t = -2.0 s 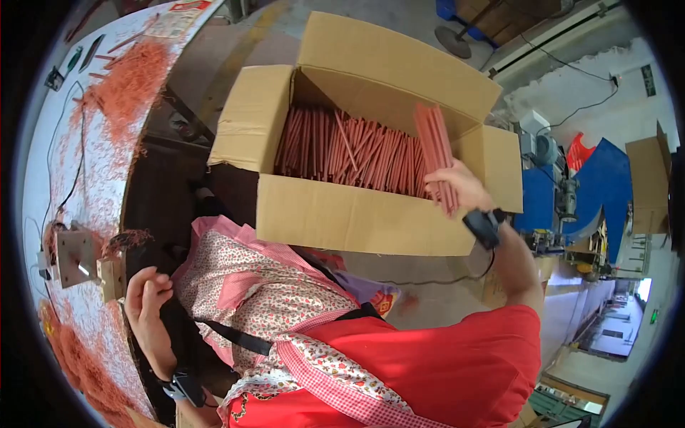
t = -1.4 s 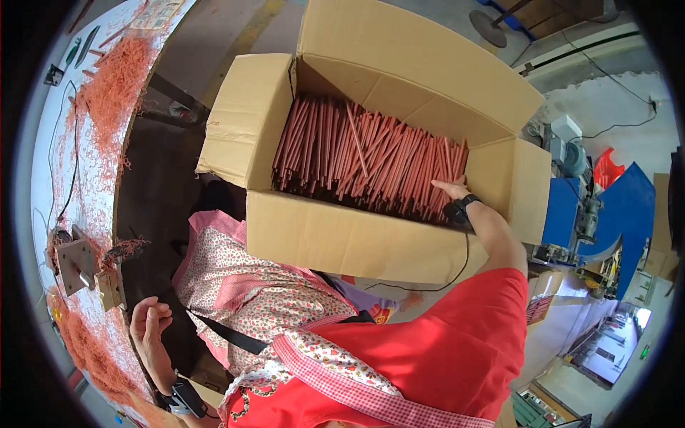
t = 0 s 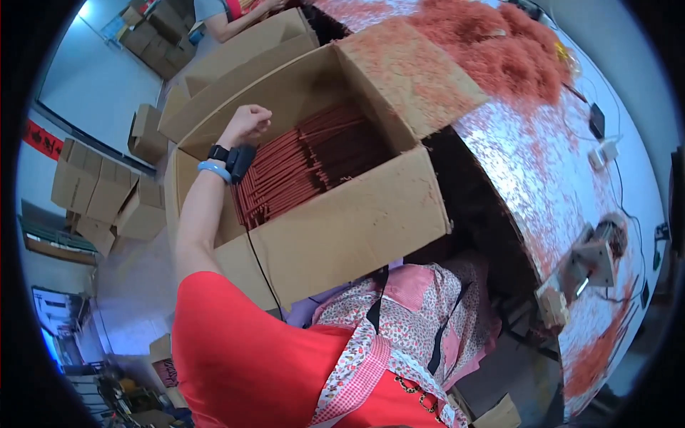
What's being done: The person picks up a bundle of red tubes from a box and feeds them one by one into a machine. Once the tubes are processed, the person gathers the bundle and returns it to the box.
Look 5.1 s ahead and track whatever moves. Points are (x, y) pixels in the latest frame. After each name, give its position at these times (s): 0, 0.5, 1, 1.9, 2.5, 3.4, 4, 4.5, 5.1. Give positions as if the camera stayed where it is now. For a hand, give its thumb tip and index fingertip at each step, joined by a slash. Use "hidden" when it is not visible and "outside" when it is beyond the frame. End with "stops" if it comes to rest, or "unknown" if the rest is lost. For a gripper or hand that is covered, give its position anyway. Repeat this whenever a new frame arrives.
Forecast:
bundle of red tubes: hidden (341, 167) (359, 169) (354, 138) (521, 275) (495, 302) (521, 302) (506, 309) (505, 309)
left hand: (273, 113)/(273, 117) (342, 179)/(341, 151) (356, 181)/(353, 152) (342, 148)/(346, 136) (529, 299)/(537, 275) (496, 320)/(498, 313) (527, 321)/(530, 311) (511, 326)/(514, 319) (512, 325)/(515, 317)
right hand: outside (519, 427)/(518, 423) (511, 416)/(512, 415) (515, 377)/(512, 376) (514, 307)/(510, 292) (527, 335)/(524, 321) (510, 331)/(516, 323) (509, 336)/(519, 323) (515, 335)/(521, 320)

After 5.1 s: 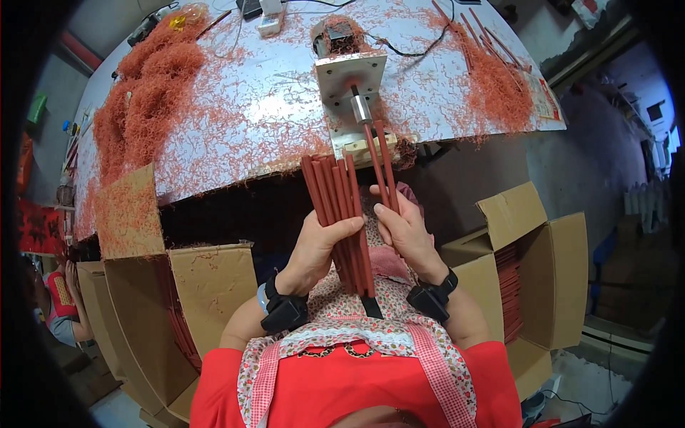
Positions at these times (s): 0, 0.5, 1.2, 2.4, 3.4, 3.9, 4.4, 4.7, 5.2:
bundle of red tubes: (341, 217) (356, 234) (343, 208) (345, 195) (353, 217) (344, 191) (348, 195) (377, 196) (375, 195)
left hand: (358, 218)/(357, 206) (375, 232)/(374, 223) (362, 213)/(362, 200) (365, 195)/(362, 185) (367, 218)/(368, 207) (365, 190)/(365, 181) (365, 191)/(368, 184) (370, 192)/(374, 187) (372, 191)/(375, 189)
right hand: (380, 210)/(373, 192) (385, 214)/(384, 191) (383, 220)/(383, 198) (379, 213)/(375, 200) (381, 210)/(383, 186) (382, 217)/(379, 206) (381, 212)/(379, 198) (383, 220)/(381, 201) (380, 224)/(380, 201)

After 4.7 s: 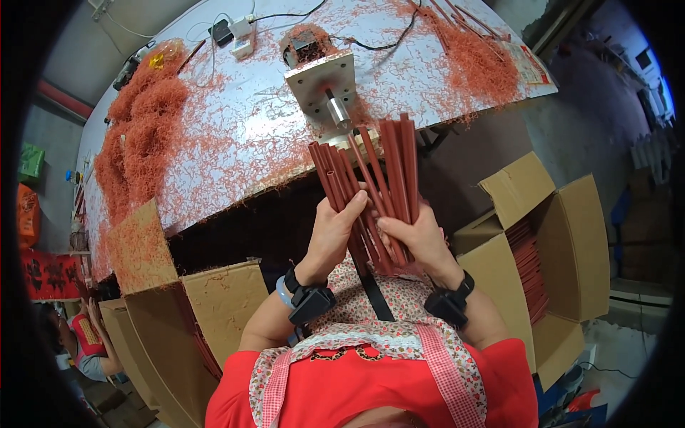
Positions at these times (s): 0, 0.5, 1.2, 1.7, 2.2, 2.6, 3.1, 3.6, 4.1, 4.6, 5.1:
bundle of red tubes: (372, 195) (370, 194) (376, 179) (385, 197) (393, 200) (386, 195) (404, 196) (408, 194) (399, 193) (389, 202) (402, 188)
left hand: (364, 192)/(368, 186) (365, 191)/(370, 188) (366, 168)/(374, 176) (370, 174)/(379, 182) (371, 174)/(379, 183) (365, 167)/(376, 177) (376, 172)/(386, 183) (366, 172)/(381, 183) (372, 170)/(385, 181) (361, 157)/(374, 177) (367, 154)/(379, 166)
right hand: (382, 218)/(378, 199) (379, 222)/(377, 200) (379, 214)/(375, 198) (384, 236)/(383, 212) (383, 243)/(384, 222) (378, 242)/(378, 216) (395, 247)/(391, 217) (391, 239)/(383, 212) (390, 240)/(385, 213) (380, 259)/(380, 226) (390, 228)/(387, 203)

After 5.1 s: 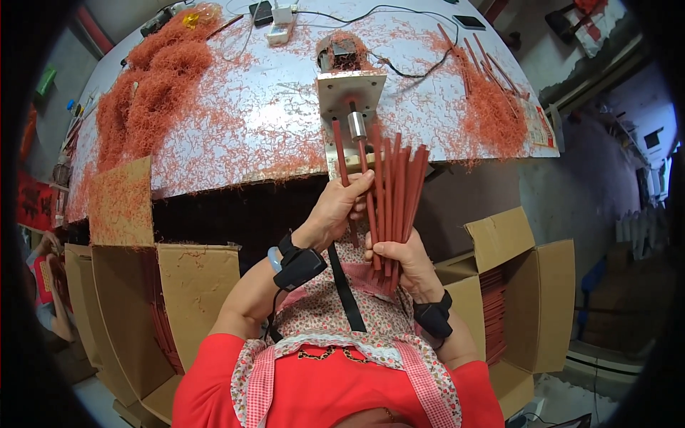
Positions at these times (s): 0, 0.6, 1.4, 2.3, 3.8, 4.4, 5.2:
bundle of red tubes: (394, 212) (411, 240) (348, 297) (339, 217) (336, 245) (331, 222) (335, 230)
left hand: (370, 172)/(377, 186) (377, 203)/(385, 220) (360, 271)/(371, 252) (355, 205)/(352, 192) (349, 240)/(354, 225) (354, 217)/(353, 205) (350, 221)/(349, 210)
right hand: (375, 247)/(376, 222) (391, 279)/(387, 261) (387, 287)/(383, 276) (360, 239)/(355, 236) (370, 211)/(362, 202) (369, 215)/(361, 202) (367, 219)/(366, 201)

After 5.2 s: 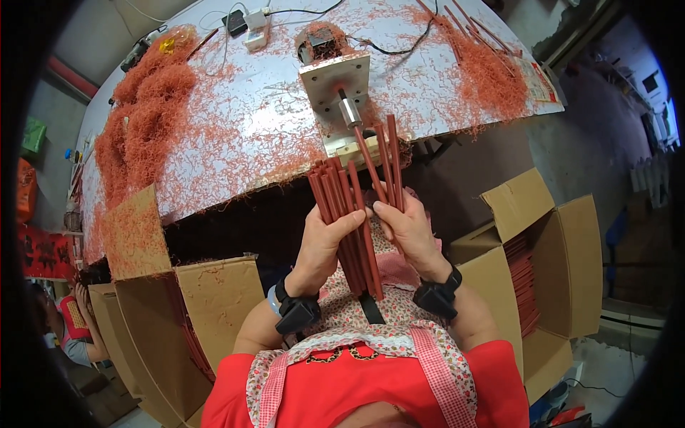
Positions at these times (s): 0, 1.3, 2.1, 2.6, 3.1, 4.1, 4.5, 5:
bundle of red tubes: (347, 223) (356, 204) (347, 201) (351, 204) (360, 235) (381, 209) (381, 206) (381, 202)
left hand: (360, 211)/(357, 200) (370, 180)/(368, 174) (364, 180)/(361, 177) (358, 180)/(363, 180) (364, 233)/(367, 227) (359, 208)/(363, 205) (358, 206)/(363, 205) (366, 183)/(372, 184)
right hand: (378, 206)/(374, 187) (377, 226)/(376, 206) (372, 221)/(371, 213) (377, 225)/(377, 210) (383, 221)/(383, 200) (386, 229)/(386, 205) (380, 220)/(377, 204) (374, 234)/(373, 212)

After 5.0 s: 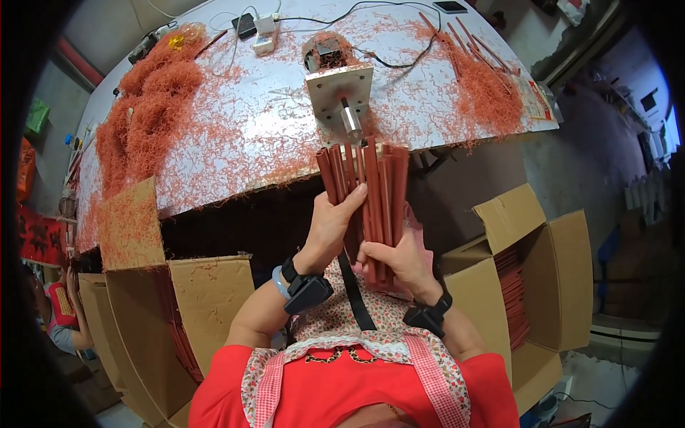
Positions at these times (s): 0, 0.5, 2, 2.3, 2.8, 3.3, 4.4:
bundle of red tubes: (377, 209) (383, 203) (393, 195) (397, 211) (380, 205) (402, 202) (407, 201)
left hand: (364, 189)/(369, 192) (369, 183)/(374, 189) (370, 173)/(377, 182) (376, 181)/(383, 191) (378, 175)/(387, 188) (374, 168)/(383, 180) (375, 167)/(385, 183)
right hand: (369, 239)/(368, 218) (376, 235)/(377, 217) (379, 232)/(378, 209) (378, 248)/(384, 217) (369, 255)/(377, 227) (380, 241)/(383, 216) (387, 241)/(389, 203)

